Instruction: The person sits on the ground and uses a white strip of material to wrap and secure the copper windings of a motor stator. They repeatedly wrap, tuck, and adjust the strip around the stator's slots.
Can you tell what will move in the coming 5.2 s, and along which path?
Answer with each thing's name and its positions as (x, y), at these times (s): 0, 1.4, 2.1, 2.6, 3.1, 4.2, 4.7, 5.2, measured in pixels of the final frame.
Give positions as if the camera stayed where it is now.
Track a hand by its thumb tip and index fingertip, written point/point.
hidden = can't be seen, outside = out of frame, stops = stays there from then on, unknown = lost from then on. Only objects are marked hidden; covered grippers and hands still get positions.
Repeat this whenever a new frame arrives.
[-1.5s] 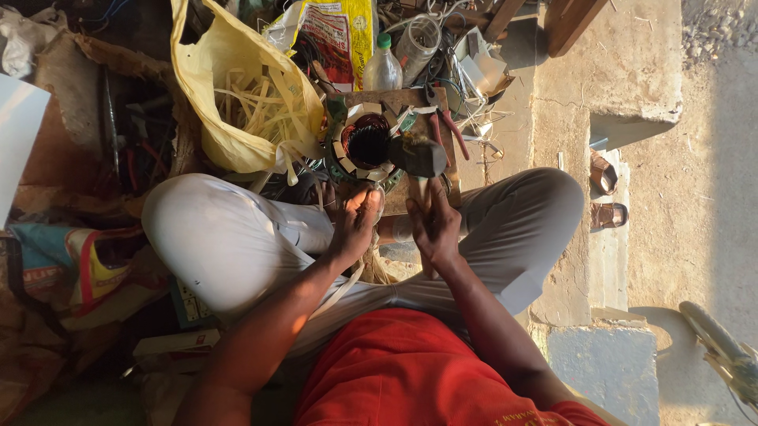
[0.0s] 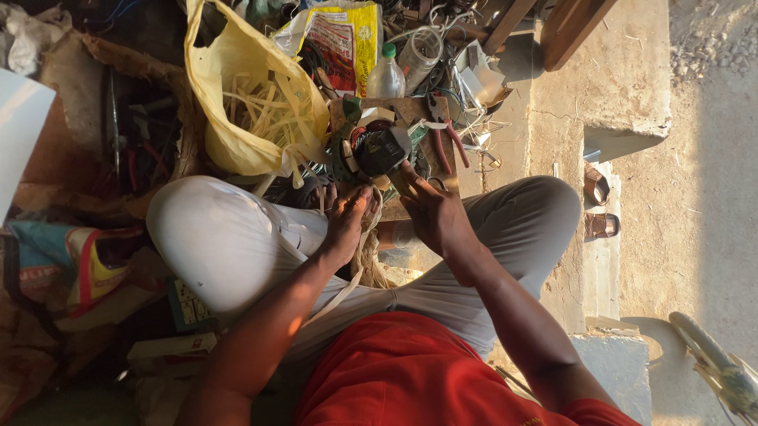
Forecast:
black-headed mallet with wooden handle: (397, 169) (420, 186) (443, 201) (514, 190) stops
long white binding strip: (359, 263) (360, 263) (387, 211) (346, 293) (388, 231) (532, 191) (526, 280) (389, 223)
left hand: (369, 194)/(377, 205) (364, 191)/(363, 214) (410, 242)/(405, 241) (404, 236)/(398, 229) (396, 233)/(392, 231) (367, 120)/(375, 142) (389, 227)/(368, 244) (396, 224)/(406, 205)
right hand: (415, 199)/(419, 156) (431, 212)/(439, 181) (439, 207)/(453, 187) (399, 204)/(398, 189) (386, 199)/(383, 185) (713, 276)/(716, 278) (690, 221)/(676, 232) (414, 256)/(404, 249)

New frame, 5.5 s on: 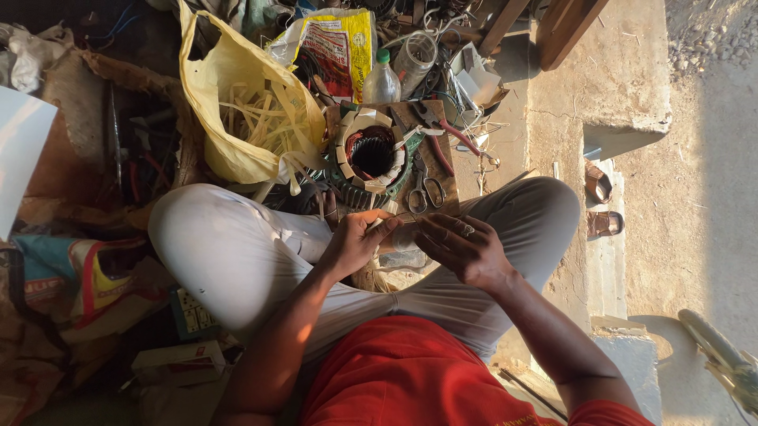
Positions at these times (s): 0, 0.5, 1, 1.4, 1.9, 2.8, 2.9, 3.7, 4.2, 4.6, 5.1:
long white binding strip: (400, 218) (404, 220) (398, 215) (398, 218) (381, 190) (380, 199) (380, 199) (380, 203) (383, 210) (394, 232) (380, 198)
green motor stator with copper windings: (371, 155) (371, 155) (371, 155) (371, 147) (370, 127) (369, 147) (370, 147) (369, 153) (372, 160) (382, 183) (369, 153)
left hand: (396, 225)/(400, 222) (388, 227)/(392, 218) (389, 221)/(386, 213) (365, 202)/(375, 213) (380, 203)/(371, 216) (383, 226)/(374, 233) (384, 226)/(372, 233) (387, 232)/(370, 239) (383, 249)/(380, 251) (402, 286)/(403, 285) (395, 213)/(390, 219)
right hand: (430, 243)/(418, 236) (433, 223)/(426, 216) (426, 212)/(420, 205) (406, 153)/(396, 146) (393, 155)/(385, 148) (394, 165)/(377, 150) (395, 167)/(377, 150) (383, 174)/(378, 156) (393, 178)/(379, 156) stops

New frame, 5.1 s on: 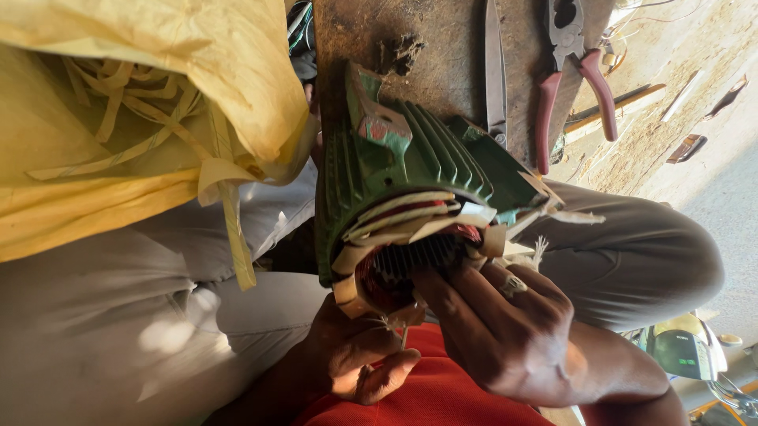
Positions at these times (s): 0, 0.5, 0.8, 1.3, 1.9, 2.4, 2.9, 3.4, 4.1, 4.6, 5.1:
long white binding strip: (400, 329) (407, 349) (416, 359) (426, 344) (430, 330) (409, 306) (420, 360) outside (237, 425) (239, 369) (235, 373)
green motor stator with copper windings: (409, 219) (420, 268) (411, 278) (406, 252) (409, 238) (406, 231) (413, 255) (431, 295) stops
left hand: (416, 342)/(404, 342) (411, 371)/(393, 362) (405, 376)/(382, 364) (406, 351)/(391, 337) (412, 340)/(395, 324) (390, 390)/(403, 378) (382, 371)/(369, 371) outside (445, 369)/(432, 352) (438, 373)/(448, 345) (428, 363)/(459, 363)
right hand: (443, 291)/(426, 265) (424, 272)/(414, 271) (444, 292)/(418, 290) (445, 256)/(418, 255) (436, 254)/(423, 249) (441, 258)/(408, 251) (418, 277)/(402, 265) outside/(468, 412) outside/(632, 398) (429, 320)/(441, 292) (424, 328)/(432, 310)

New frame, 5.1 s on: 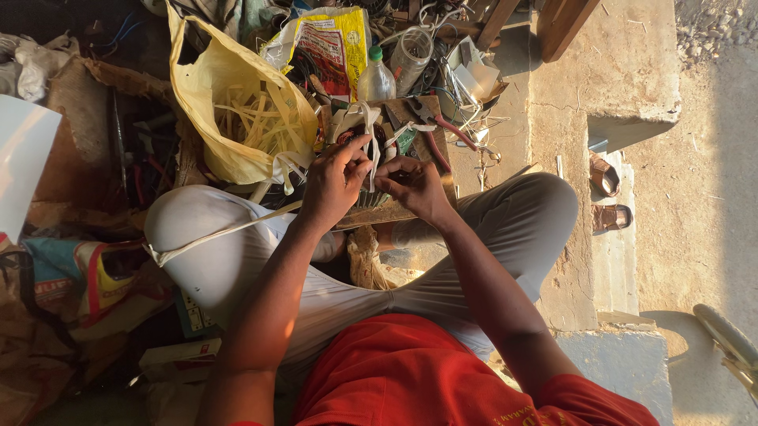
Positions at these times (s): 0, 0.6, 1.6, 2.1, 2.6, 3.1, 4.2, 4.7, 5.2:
left hand: (368, 164)/(367, 136) (373, 189)/(363, 138) (374, 193)/(367, 150) (379, 204)/(375, 146) (377, 201)/(371, 147) (366, 196)/(374, 162) (366, 182)/(361, 161) (375, 190)/(363, 170) (366, 190)/(356, 176)
right hand: (377, 185)/(378, 178) (382, 183)/(391, 163) (387, 185)/(403, 161) (389, 194)/(405, 176) (387, 188)/(404, 180) (387, 194)/(405, 192) (380, 171)/(394, 172) (385, 177)/(407, 179) (383, 181)/(402, 186)

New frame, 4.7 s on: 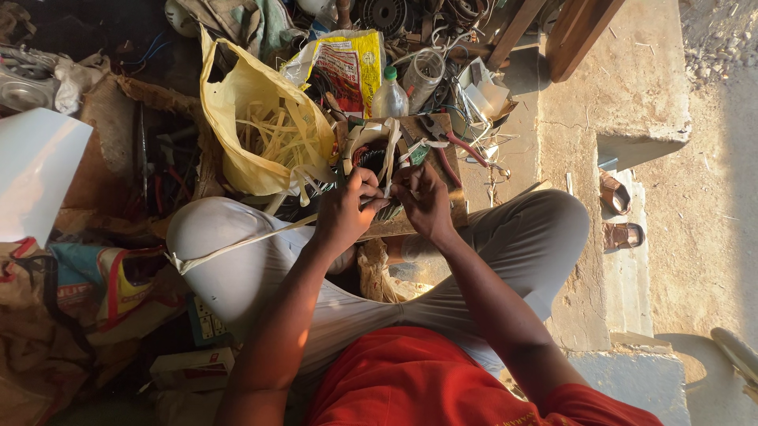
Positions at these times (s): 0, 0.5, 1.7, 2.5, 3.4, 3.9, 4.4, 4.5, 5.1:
long white binding strip: (296, 225) (298, 224) (337, 213) (402, 307) (505, 234) (395, 232) (404, 210) (400, 214) (385, 308)
left hand: (384, 200)/(373, 181) (376, 200)/(366, 186) (376, 189)/(372, 184) (387, 195)/(378, 192) (380, 193)/(378, 188) (376, 199)/(377, 188) (381, 194)/(376, 190) (381, 192)/(375, 191) (452, 189)/(427, 177)
right hand: (394, 188)/(415, 189) (392, 191)/(411, 196) (363, 231)/(363, 228) (439, 312)/(434, 280) (548, 214)/(545, 220) (386, 223)/(409, 192) (407, 219)/(409, 219) (407, 226)/(405, 229) (407, 224)/(406, 247)

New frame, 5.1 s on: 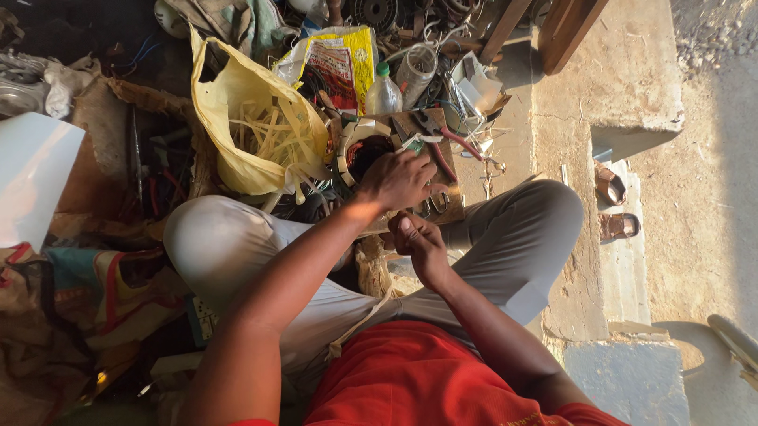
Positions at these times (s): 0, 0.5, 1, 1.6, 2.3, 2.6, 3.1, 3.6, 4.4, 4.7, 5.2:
long white binding strip: (381, 303) (390, 293) (382, 245) (367, 233) (369, 240) (386, 208) (398, 241) (394, 242) (395, 234) (385, 239) (376, 235)
left hand: (447, 182)/(422, 171) (421, 165)/(427, 158) (344, 187)/(349, 204) (348, 151)/(360, 173) (366, 183)/(369, 196) (432, 255)/(428, 247) (388, 216)/(368, 191) (388, 223)/(366, 188) (387, 219)/(371, 189) (389, 223)/(372, 190) (380, 219)/(367, 188)
right hand: (401, 218)/(402, 241) (414, 221)/(403, 228) (396, 193)/(398, 184) (386, 190)/(390, 189) (383, 191)/(379, 176) (377, 198)/(372, 179) (399, 189)/(398, 180) (398, 206)/(404, 193) (396, 200)/(394, 188) (391, 198)/(396, 191) (378, 229)/(381, 215)

